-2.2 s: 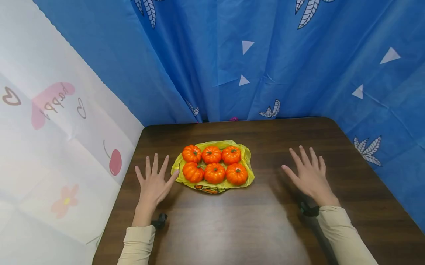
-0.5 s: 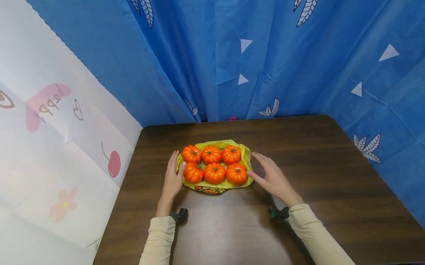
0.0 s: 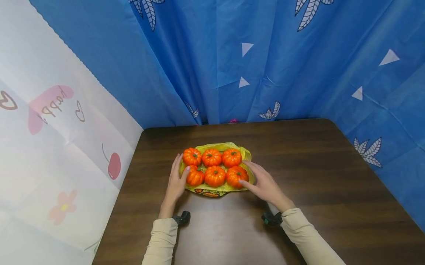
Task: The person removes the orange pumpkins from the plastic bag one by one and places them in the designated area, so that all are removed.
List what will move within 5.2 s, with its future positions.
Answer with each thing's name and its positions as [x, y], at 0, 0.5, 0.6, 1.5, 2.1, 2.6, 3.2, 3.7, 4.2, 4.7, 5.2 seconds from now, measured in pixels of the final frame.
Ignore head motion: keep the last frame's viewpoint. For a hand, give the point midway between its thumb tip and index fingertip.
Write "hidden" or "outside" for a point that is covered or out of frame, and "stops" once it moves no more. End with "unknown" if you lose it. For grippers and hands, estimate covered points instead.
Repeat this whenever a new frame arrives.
small orange pumpkin: [237, 177] [237, 177] [237, 177] [237, 176] [238, 173] [239, 170] [243, 164] [249, 158] [258, 154] [264, 154] [267, 155]
right hand: [241, 173] [239, 176] [239, 176] [239, 178] [240, 174] [241, 171] [246, 166] [252, 159] [262, 155] [268, 155] [272, 155]

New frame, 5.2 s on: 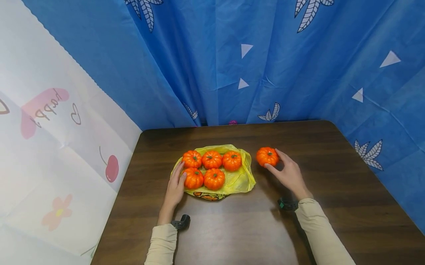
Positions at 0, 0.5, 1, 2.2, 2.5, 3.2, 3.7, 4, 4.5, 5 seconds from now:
right hand: [272, 157] [273, 159] [273, 161] [271, 157] [267, 153] [254, 153] [243, 155] [239, 155] [234, 157] [234, 160]

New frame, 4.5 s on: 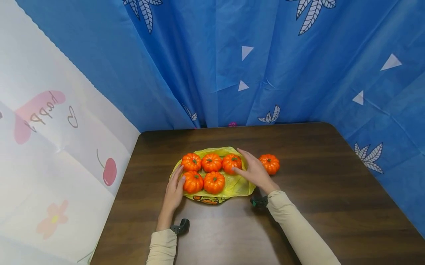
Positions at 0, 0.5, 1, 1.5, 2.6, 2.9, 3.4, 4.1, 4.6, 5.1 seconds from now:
small orange pumpkin: [232, 164] [232, 164] [232, 164] [232, 164] [232, 161] [234, 159] [239, 159] [247, 156] [257, 152] [266, 151]
right hand: [235, 160] [234, 163] [234, 163] [234, 163] [234, 160] [236, 160] [241, 160] [250, 157] [260, 154] [270, 153]

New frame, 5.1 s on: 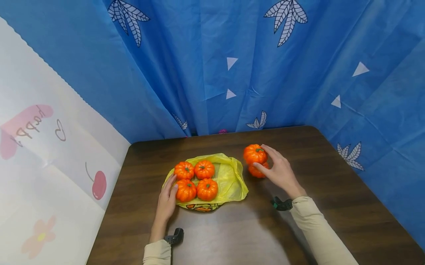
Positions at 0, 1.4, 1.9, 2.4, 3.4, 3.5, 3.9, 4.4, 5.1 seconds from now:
small orange pumpkin: [255, 155] [275, 156] [280, 159] [281, 161] [280, 165] stops
right hand: [258, 156] [279, 156] [284, 159] [286, 162] [284, 165] [284, 166] [283, 167] [283, 167] [275, 160]

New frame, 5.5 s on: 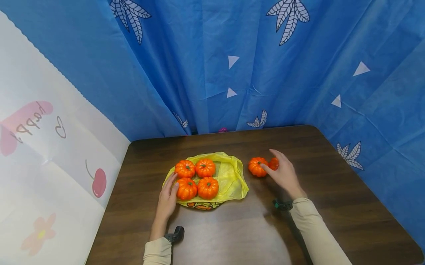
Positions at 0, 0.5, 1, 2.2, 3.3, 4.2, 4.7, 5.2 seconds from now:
right hand: [267, 158] [251, 162] [238, 168] [221, 178] [213, 185] [210, 188] stops

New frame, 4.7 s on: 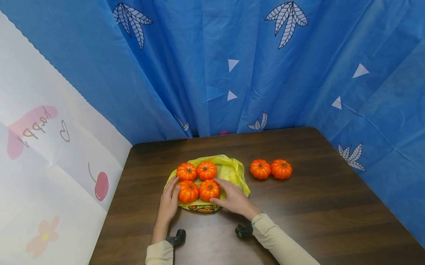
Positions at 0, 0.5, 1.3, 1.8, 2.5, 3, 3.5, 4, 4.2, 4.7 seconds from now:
small orange pumpkin: [210, 191] [211, 190] [213, 187] [215, 185] [219, 179] [222, 174] [228, 171] [237, 168] [240, 167] [248, 162]

